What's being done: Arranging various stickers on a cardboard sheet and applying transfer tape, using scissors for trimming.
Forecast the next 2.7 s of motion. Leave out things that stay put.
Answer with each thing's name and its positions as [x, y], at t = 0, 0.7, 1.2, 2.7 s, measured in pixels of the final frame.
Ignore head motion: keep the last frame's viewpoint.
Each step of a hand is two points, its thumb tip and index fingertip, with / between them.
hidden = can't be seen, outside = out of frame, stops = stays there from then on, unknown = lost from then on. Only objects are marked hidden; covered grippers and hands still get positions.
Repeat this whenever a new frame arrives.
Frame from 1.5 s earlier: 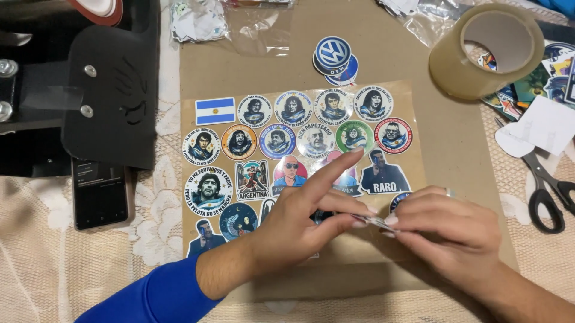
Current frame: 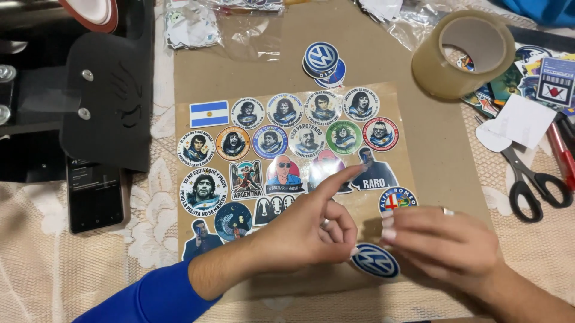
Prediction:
round blue Volkswagen logo sticker: [375, 260] [370, 233] [364, 232] [364, 233]
left hand: [354, 255]/[364, 169] [340, 222]/[344, 152] [350, 229]/[346, 153] [351, 235]/[356, 162]
right hand: [389, 248]/[385, 235] [374, 220]/[364, 206] [366, 223]/[365, 178] [370, 228]/[376, 175]

